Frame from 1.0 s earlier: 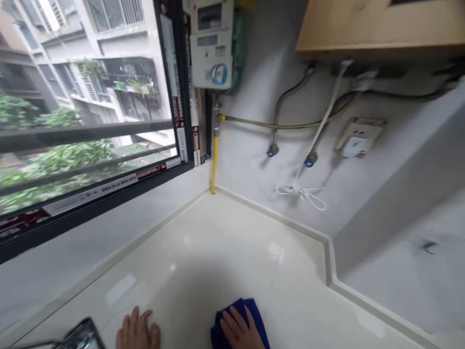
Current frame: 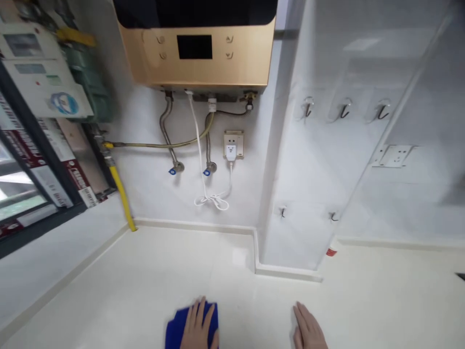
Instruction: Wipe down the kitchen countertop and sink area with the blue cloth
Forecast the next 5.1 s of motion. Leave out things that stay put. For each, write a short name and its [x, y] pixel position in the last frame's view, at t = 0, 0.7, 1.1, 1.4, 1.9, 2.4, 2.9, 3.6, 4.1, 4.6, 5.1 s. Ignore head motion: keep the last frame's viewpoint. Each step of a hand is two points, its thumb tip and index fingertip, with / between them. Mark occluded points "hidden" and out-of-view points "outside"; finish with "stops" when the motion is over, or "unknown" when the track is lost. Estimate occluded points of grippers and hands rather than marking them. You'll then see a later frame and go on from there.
blue cloth: [192, 328] [214, 273] [215, 275] [217, 276] [233, 259] [246, 246] [244, 247] [246, 243] [244, 256] [245, 258] [247, 244]
left hand: [210, 328]/[213, 305] [227, 275]/[229, 262] unknown

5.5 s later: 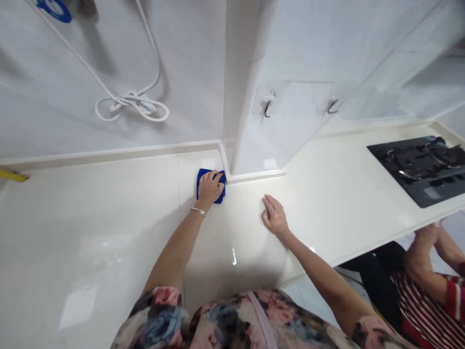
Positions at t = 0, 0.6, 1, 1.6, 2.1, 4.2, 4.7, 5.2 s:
blue cloth: [211, 185] [251, 246] [169, 218] [167, 171] [219, 202] outside outside outside
left hand: [218, 183]/[223, 175] [259, 251]/[268, 237] [176, 216]/[175, 201] [176, 166]/[164, 158] [228, 200]/[221, 187] outside outside outside

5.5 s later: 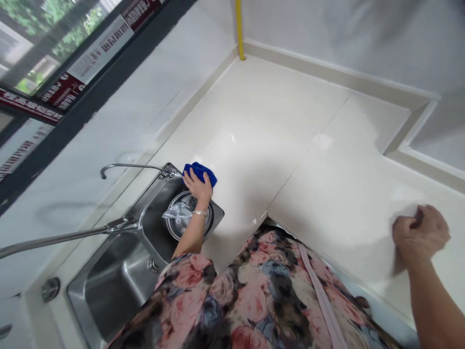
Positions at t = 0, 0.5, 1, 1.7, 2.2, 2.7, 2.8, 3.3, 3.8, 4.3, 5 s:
blue cloth: [200, 176] [222, 204] [267, 198] [315, 201] [263, 192] [344, 225] [363, 233] [310, 200] [337, 233] [418, 276] [341, 234]
left hand: [203, 174]/[190, 169] [232, 208]/[226, 193] [274, 211]/[282, 195] [323, 216]/[336, 203] [264, 206]/[274, 200] [348, 248]/[368, 242] [368, 256]/[387, 249] [313, 216]/[326, 208] [335, 255]/[356, 254] [420, 302]/[445, 306] [335, 251]/[357, 253]
right hand: [400, 215]/[418, 198] [401, 216]/[414, 201] [404, 216]/[418, 203] [409, 214]/[418, 201] [405, 213]/[418, 200] [399, 209]/[417, 198] [399, 207]/[416, 196] [400, 222]/[410, 207] [450, 314]/[462, 303] [443, 310]/[464, 300] [440, 308]/[457, 296]

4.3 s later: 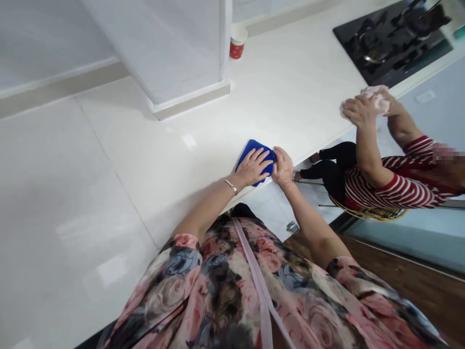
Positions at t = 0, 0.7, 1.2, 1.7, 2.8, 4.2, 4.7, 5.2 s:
blue cloth: [256, 162] [213, 196] [237, 181] [272, 158] [256, 170] [198, 128] [204, 151] [240, 168]
left hand: [267, 173]/[272, 161] [224, 207]/[231, 192] [250, 192]/[254, 177] [285, 167]/[287, 153] [174, 149]/[159, 138] [170, 152]/[158, 140] [165, 151]/[155, 140] [163, 148]/[153, 138]
right hand: [274, 162]/[272, 149] [274, 162]/[270, 150] [276, 158]/[270, 152] [309, 184]/[304, 185] [241, 175]/[248, 155] [181, 137]/[185, 114] [193, 164]/[185, 144] [239, 170]/[232, 158]

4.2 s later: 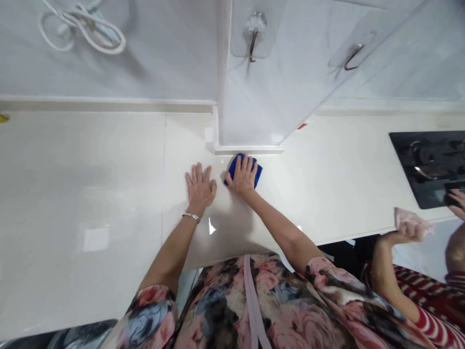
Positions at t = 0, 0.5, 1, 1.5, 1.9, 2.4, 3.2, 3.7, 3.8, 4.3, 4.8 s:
blue cloth: [244, 172] [241, 193] [266, 223] [265, 223] [282, 225] [285, 213] [283, 211] [286, 212] [285, 213] [283, 212] [282, 215]
right hand: [227, 173]/[239, 156] [227, 200]/[228, 180] [264, 225]/[262, 210] [265, 219]/[268, 205] [283, 221]/[283, 212] [288, 226]/[282, 226] [291, 229]/[291, 215] [300, 217]/[295, 211] [300, 211]/[293, 206] [297, 208]/[294, 201] [290, 209]/[287, 202]

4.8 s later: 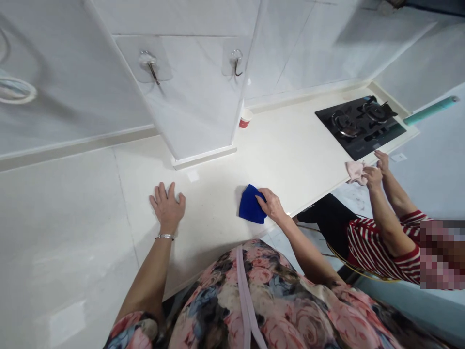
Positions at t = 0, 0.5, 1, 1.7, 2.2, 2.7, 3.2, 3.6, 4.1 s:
blue cloth: [253, 205] [253, 204] [245, 182] [242, 186] [234, 183] [257, 148] [253, 142] [247, 166] [229, 202]
right hand: [256, 197]/[254, 192] [258, 197]/[255, 191] [266, 177]/[265, 174] [217, 197]/[226, 178] [224, 187]/[225, 171] [249, 149]/[252, 139] [244, 142]/[248, 132] [237, 169]/[242, 157] [220, 208]/[221, 189]

